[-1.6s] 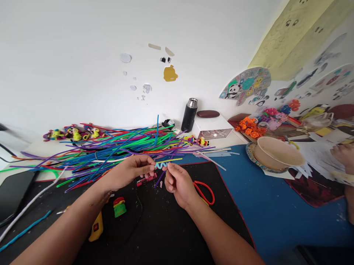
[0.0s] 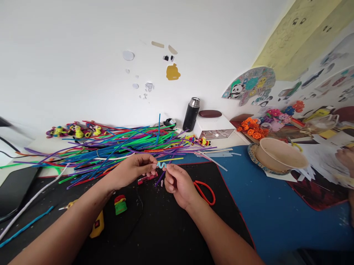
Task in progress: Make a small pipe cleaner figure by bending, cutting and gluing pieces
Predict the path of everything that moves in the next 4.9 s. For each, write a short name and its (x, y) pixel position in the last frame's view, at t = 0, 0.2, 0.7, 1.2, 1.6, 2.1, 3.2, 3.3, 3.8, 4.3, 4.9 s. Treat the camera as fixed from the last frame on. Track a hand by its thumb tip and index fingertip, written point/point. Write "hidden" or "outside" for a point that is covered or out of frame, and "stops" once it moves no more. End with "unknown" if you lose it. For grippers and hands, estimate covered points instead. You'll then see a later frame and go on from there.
short light blue pipe cleaner piece: (161, 165) (161, 166) (156, 170) (151, 178) (119, 179) (123, 194) (123, 198) (123, 198) (123, 197) (122, 197) (141, 187)
left hand: (161, 165)/(158, 169) (159, 165)/(157, 170) (151, 171)/(153, 164) (145, 177)/(152, 177) (112, 182)/(117, 180) (118, 195)/(122, 196) (117, 198)/(123, 198) (117, 199)/(123, 199) (117, 200)/(122, 199) (118, 199)/(121, 198) (136, 185)/(140, 188)
right hand: (167, 164)/(165, 170) (166, 165)/(163, 172) (161, 169)/(161, 176) (155, 175)/(154, 183) (152, 177)/(152, 184) stops

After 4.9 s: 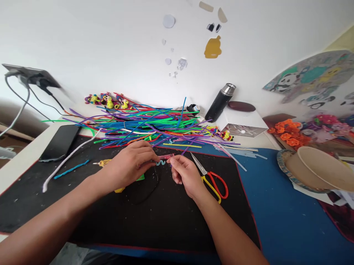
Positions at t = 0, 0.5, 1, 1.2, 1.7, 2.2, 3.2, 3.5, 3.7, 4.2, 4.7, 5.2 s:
short light blue pipe cleaner piece: (160, 163) (175, 155) (182, 144) (178, 140) (175, 138) (176, 142) stops
left hand: (157, 160)/(159, 164) (174, 151)/(179, 150) (183, 147)/(179, 145) (180, 143)/(174, 147) (178, 139)/(170, 144) (181, 141)/(174, 146) (179, 146)/(172, 149) (178, 146)/(172, 149) (177, 146)/(171, 150) (177, 149)/(171, 152) (178, 146)/(170, 150) (181, 145)/(172, 150)
right hand: (170, 158)/(168, 163) (179, 152)/(178, 158) (188, 142)/(186, 149) (183, 137)/(182, 145) (181, 138)/(178, 144) (182, 140)/(180, 145) (178, 142)/(177, 147) stops

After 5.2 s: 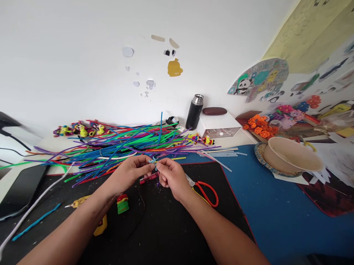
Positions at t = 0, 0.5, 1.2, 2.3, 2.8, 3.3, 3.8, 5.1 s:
left hand: (159, 164)/(153, 171) (160, 164)/(152, 170) (158, 160)/(151, 167) (155, 161)/(151, 165) (154, 162)/(151, 164) (155, 163)/(152, 167) (153, 160)/(154, 157) (145, 163)/(142, 166)

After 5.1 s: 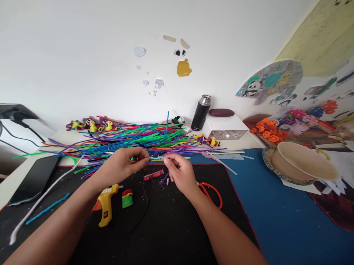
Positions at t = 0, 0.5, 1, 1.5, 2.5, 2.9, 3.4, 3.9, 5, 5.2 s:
short light blue pipe cleaner piece: (157, 158) (162, 160) (166, 161) (166, 160) (163, 152) (164, 151) (167, 153) stops
left hand: (151, 159)/(148, 163) (157, 163)/(154, 167) (161, 167)/(155, 172) (161, 166)/(157, 172) (156, 155)/(155, 159) (158, 155)/(157, 160) (157, 153)/(158, 158) (157, 158)/(158, 158) (152, 158)/(158, 161) (152, 157)/(157, 159)
right hand: (165, 159)/(163, 160) (160, 162)/(160, 164) (161, 161)/(162, 163) (160, 162)/(160, 163) (157, 152)/(159, 158) (158, 155)/(161, 160) stops

